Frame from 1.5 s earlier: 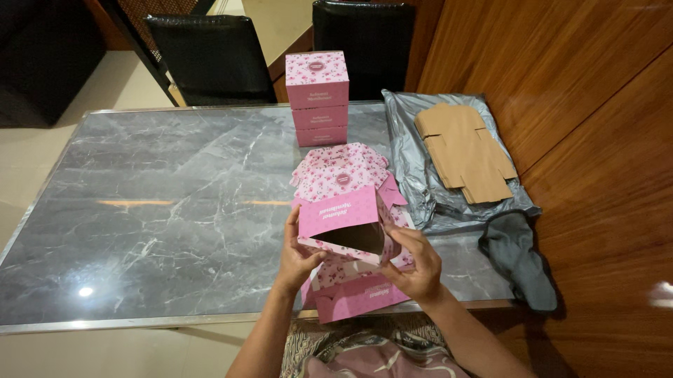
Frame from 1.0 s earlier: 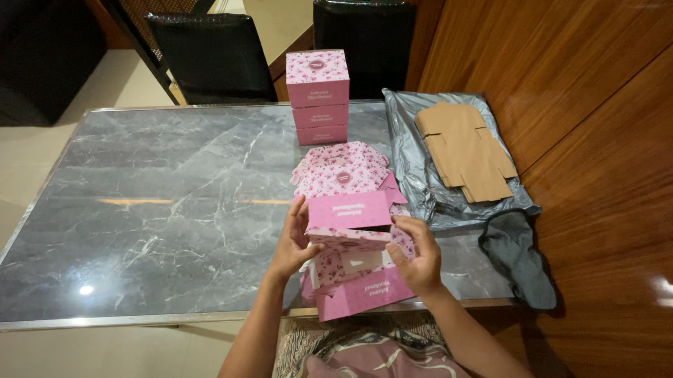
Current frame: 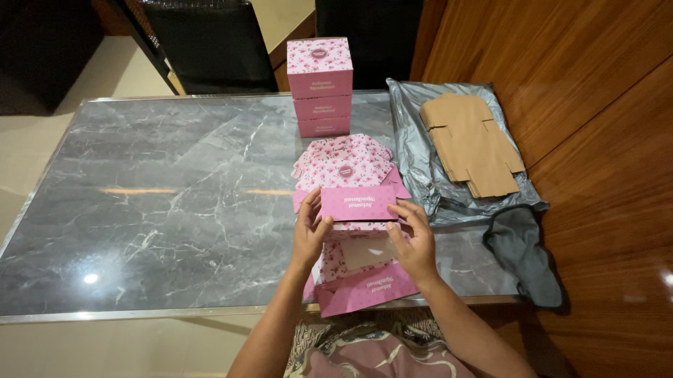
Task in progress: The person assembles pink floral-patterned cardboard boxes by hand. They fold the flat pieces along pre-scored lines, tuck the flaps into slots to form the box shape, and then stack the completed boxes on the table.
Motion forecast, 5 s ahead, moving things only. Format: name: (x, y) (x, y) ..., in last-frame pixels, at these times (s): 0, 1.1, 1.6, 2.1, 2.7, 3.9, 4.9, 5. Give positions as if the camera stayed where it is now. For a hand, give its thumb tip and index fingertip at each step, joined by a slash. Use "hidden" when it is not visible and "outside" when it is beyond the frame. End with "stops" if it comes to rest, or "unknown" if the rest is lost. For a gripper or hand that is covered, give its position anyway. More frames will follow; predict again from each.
pink floral cardboard box: (359, 212) (358, 218) (351, 203) (342, 104) (308, 54) (322, 55) stops
pink floral cardboard box blank: (363, 250) (363, 250) (363, 250) (363, 250) (363, 250) (347, 178) (353, 214) (356, 221)
left hand: (330, 216)/(317, 188) (327, 207)/(325, 184) (320, 185)/(323, 176) (330, 150)/(303, 105) (294, 81)/(277, 59) (303, 159)/(286, 144) (301, 202)/(295, 193) (302, 210)/(299, 204)
right hand: (388, 224)/(391, 207) (385, 222)/(388, 193) (377, 212)/(390, 176) (388, 129)/(386, 120) (347, 80)/(345, 62) (370, 164)/(372, 141) (348, 304)/(327, 263) (351, 311)/(331, 276)

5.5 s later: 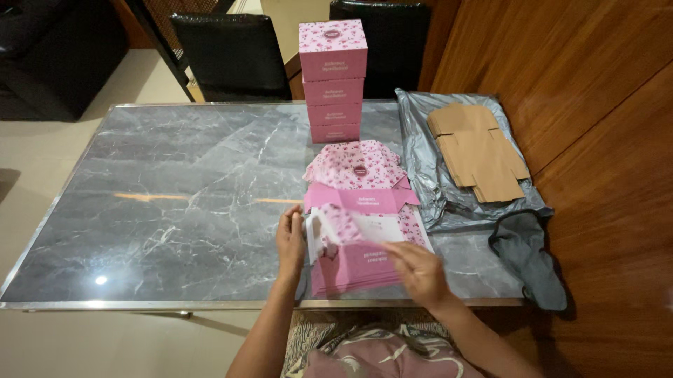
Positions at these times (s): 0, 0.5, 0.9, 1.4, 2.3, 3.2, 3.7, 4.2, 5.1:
pink floral cardboard box blank: (363, 218) (408, 201) (376, 214) (376, 213) (375, 223) (381, 204) (377, 202) (377, 202) (371, 216)
left hand: (297, 214)/(301, 207) (347, 223)/(330, 199) (335, 221)/(326, 189) (342, 208)/(311, 180) (349, 227)/(342, 198) (379, 276)/(379, 229) (365, 259)/(348, 220) (349, 261)/(335, 223) (330, 255)/(335, 244)
right hand: (394, 255)/(386, 245) (476, 238)/(469, 223) (412, 273)/(411, 271) (416, 261)/(422, 231) (426, 289)/(411, 277) (378, 266)/(380, 232) (383, 272)/(397, 233) (404, 264)/(428, 217) (440, 265)/(441, 261)

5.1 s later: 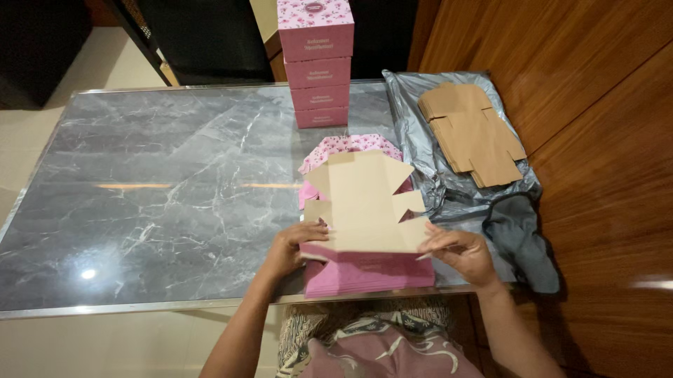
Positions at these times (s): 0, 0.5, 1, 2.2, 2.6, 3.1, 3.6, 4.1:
pink floral cardboard box blank: (362, 208) (361, 196) (363, 196) (361, 199) (368, 199) (366, 227) (370, 231) (372, 235)
left hand: (321, 250)/(325, 238) (318, 217)/(312, 222) (327, 217)/(314, 214) (329, 220)/(316, 216) (323, 237)/(324, 230) (313, 242)/(317, 231) (325, 249)/(333, 216) (322, 243)/(332, 216)
right hand: (433, 256)/(434, 252) (399, 233)/(404, 209) (330, 261)/(333, 215) (358, 220)/(376, 184) (431, 204)/(442, 187) (420, 202)/(422, 188) (375, 186)/(376, 146) (382, 168)/(383, 164)

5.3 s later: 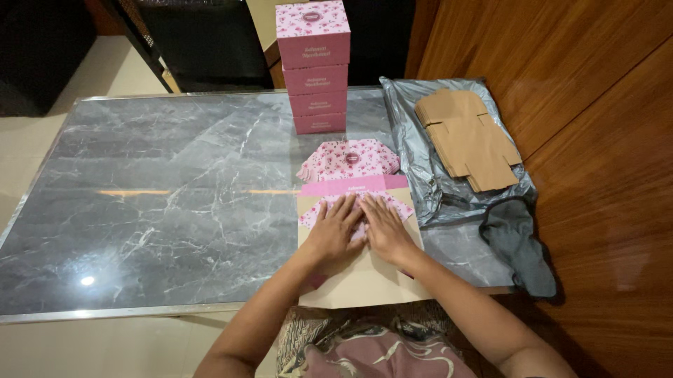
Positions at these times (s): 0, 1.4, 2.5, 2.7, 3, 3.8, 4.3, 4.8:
pink floral cardboard box blank: (357, 239) (362, 250) stops
left hand: (362, 241)/(357, 201) (343, 199)/(341, 194) (346, 190)/(352, 176) (339, 199)/(341, 174) (326, 200)/(314, 169) (344, 225)/(332, 192) (357, 234)/(337, 195) (367, 229)/(333, 191)
right hand: (365, 227)/(364, 199) (399, 200)/(387, 181) (362, 188)/(358, 173) (370, 194)/(371, 170) (393, 193)/(410, 163) (356, 228)/(367, 187) (357, 217)/(364, 188) (379, 242)/(378, 215)

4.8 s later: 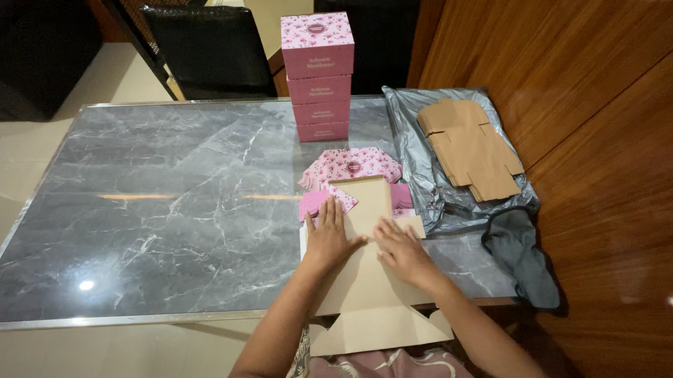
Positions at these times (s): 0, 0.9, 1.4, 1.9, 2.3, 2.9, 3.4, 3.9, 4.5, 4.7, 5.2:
pink floral cardboard box blank: (368, 262) (363, 255) (356, 252) (360, 246) (357, 244) (353, 240) (354, 231) (354, 229) (355, 226) (354, 215) (346, 210)
left hand: (369, 238)/(335, 200) (345, 223)/(324, 192) (292, 231)/(310, 215) (350, 239)/(336, 212) (261, 240)/(282, 223) (365, 280)/(358, 233) (352, 245)/(341, 204) (346, 238)/(342, 207) (338, 224)/(332, 202) (341, 220)/(338, 207) (346, 220)/(344, 212)
right hand: (382, 251)/(380, 224) (364, 259)/(368, 218) (364, 244)/(364, 211) (381, 228)/(383, 202) (415, 253)/(422, 231) (352, 268)/(362, 232) (431, 229)/(425, 212) (402, 278)/(421, 227) (390, 291)/(395, 282) (390, 298)/(384, 290) (404, 252)/(409, 248)

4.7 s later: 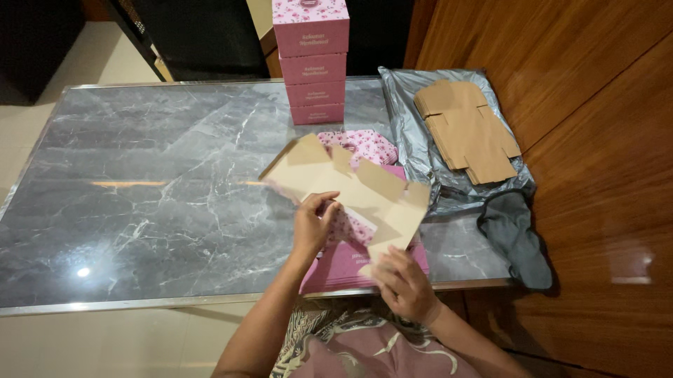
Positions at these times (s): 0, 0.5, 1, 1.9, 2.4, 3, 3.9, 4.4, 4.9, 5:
pink floral cardboard box blank: (350, 200) (342, 194) (347, 194) (345, 192) (343, 192) (340, 204) (327, 217) (332, 208) (336, 174) (344, 168)
left hand: (337, 204)/(334, 191) (342, 204)/(340, 197) (352, 207)/(355, 191) (365, 216)/(365, 194) (368, 222)/(372, 202) (360, 247)/(365, 238) (351, 206)/(369, 212) (358, 207)/(370, 222) (375, 210)/(371, 208) (368, 211)/(360, 211)
right hand: (385, 282)/(379, 274) (400, 236)/(405, 232) (390, 223)/(396, 219) (389, 224)/(391, 218) (384, 229)/(384, 221) (402, 206)/(412, 183) (395, 227)/(392, 224) (389, 234)/(384, 225) (379, 244)/(379, 218) (379, 234)/(379, 213)

